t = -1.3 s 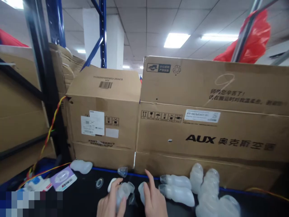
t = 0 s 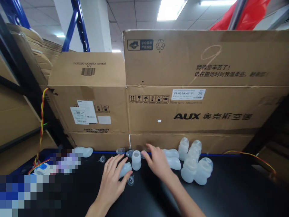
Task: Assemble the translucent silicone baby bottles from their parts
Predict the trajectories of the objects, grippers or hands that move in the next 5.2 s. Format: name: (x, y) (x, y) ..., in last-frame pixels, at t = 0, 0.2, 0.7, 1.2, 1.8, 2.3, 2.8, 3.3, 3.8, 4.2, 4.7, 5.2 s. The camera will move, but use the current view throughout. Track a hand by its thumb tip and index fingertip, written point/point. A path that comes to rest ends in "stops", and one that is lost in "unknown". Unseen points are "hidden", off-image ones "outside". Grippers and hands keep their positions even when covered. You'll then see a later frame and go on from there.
translucent silicone bottle body: (124, 171) (111, 171) stops
translucent silicone bottle body: (173, 163) (168, 162) (165, 183) (150, 203) (131, 183) (131, 183) (126, 181) (123, 179) (123, 180) (126, 183) (120, 176) (119, 184)
translucent silicone bottle body: (171, 154) (171, 154) (157, 160) (155, 178) (162, 181) (167, 178) (172, 178) (174, 180) (167, 182) (167, 188) (166, 188) (170, 193)
clear bottle cap: (156, 161) (156, 161) (151, 170) (149, 180) (139, 173) (143, 176) (139, 172) (138, 173) (136, 183) stops
clear bottle cap: (157, 153) (157, 153) (150, 157) (151, 162) (154, 172) (156, 170) (158, 174) (151, 154) stops
clear silicone nipple: hidden hidden hidden hidden hidden hidden hidden (166, 173) (160, 174) (160, 178) (161, 175) (163, 173)
clear silicone nipple: hidden hidden hidden hidden hidden hidden hidden hidden (130, 173) (135, 176) (120, 163) hidden
translucent collar ring: hidden hidden hidden hidden hidden hidden hidden hidden (127, 175) (130, 178) (120, 166) hidden
left hand: (128, 171)/(128, 160) (139, 187)/(145, 174) (143, 189)/(146, 175) (147, 187)/(152, 181) (139, 181)/(137, 170) (144, 188)/(137, 165) (136, 177)/(128, 180) (136, 179)/(125, 173) (130, 175)/(128, 174) (132, 177)/(131, 182) (118, 164)/(121, 159) (122, 166)/(123, 170)
right hand: (145, 153)/(146, 147) (158, 164)/(157, 152) (151, 182)/(151, 165) (149, 193)/(157, 163) (159, 182)/(156, 169) (162, 172)/(165, 157) (163, 169)/(166, 180) (162, 176)/(169, 172) (160, 178)/(158, 173) (159, 181)/(159, 186) (162, 174)/(158, 178) (163, 173)/(160, 184)

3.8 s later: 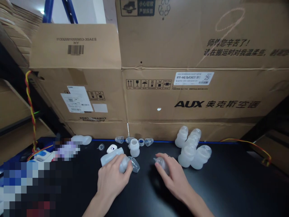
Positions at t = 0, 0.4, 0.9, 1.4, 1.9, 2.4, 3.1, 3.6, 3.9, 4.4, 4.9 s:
translucent silicone bottle body: (121, 166) (124, 168) (117, 163) (117, 169) (120, 167) (121, 169) (122, 171) (121, 175) (118, 173) (116, 174) (120, 171)
translucent silicone bottle body: (163, 167) (164, 172) (163, 173) (168, 177) (170, 175) (171, 178) (167, 174) (167, 171) (169, 172) (173, 172) (167, 168)
clear silicone nipple: (158, 160) (157, 164) (159, 162) (160, 160) (163, 161) (160, 158) (159, 156) (159, 160) (160, 155) (152, 163) (140, 156)
clear silicone nipple: (128, 160) (133, 162) (117, 151) hidden hidden hidden hidden hidden hidden hidden hidden
translucent collar ring: (125, 162) (128, 164) (118, 153) hidden hidden hidden hidden hidden hidden hidden hidden
left hand: (127, 161)/(126, 161) (130, 163)/(129, 167) (115, 151)/(119, 147) (119, 153)/(121, 156) (120, 151)/(119, 146) unknown
right hand: (157, 164)/(155, 159) (156, 166)/(156, 170) (160, 160)/(156, 164) (160, 159)/(157, 169) (165, 158)/(158, 161) (161, 157)/(158, 166) (160, 160)/(155, 159) (158, 158)/(162, 173) (162, 156)/(157, 160) (153, 165)/(151, 165) (145, 156)/(149, 160)

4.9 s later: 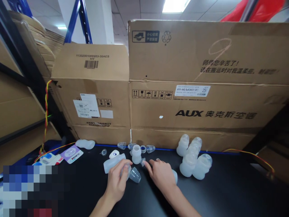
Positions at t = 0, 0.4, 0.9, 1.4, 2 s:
translucent silicone bottle body: (124, 175) (128, 175) (132, 178) (138, 182) (142, 186)
translucent silicone bottle body: (169, 175) (170, 174) (159, 160) stops
clear silicone nipple: hidden (136, 168) (145, 178) (148, 180) hidden
translucent collar ring: hidden (133, 170) (141, 178) (144, 180) (146, 180)
left hand: (128, 166)/(132, 167) (135, 171)/(138, 167) (140, 182)/(143, 177) (145, 186)/(145, 174) (145, 184)/(146, 174)
right hand: (147, 162)/(151, 167) (149, 163)/(149, 158) (143, 181)/(143, 178) (146, 175)/(146, 180) (151, 180)/(146, 177)

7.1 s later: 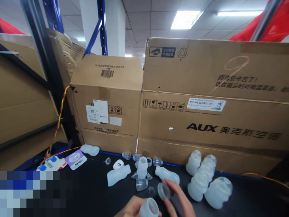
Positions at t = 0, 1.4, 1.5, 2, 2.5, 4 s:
translucent silicone bottle body: (149, 210) (158, 204) (158, 200) (154, 202) (157, 201) (168, 196)
capped silicone baby bottle: (219, 192) (219, 192) (219, 192) (219, 192) (219, 192) (206, 205)
left hand: outside (149, 205)/(145, 188) (142, 195)/(143, 187) (139, 188)/(141, 176) (141, 187)/(138, 178) (141, 192)/(143, 178)
right hand: (167, 199)/(166, 183) (163, 204)/(159, 190) (162, 202)/(160, 185) (155, 214)/(153, 191) (158, 210)/(156, 191) (199, 189)/(206, 185)

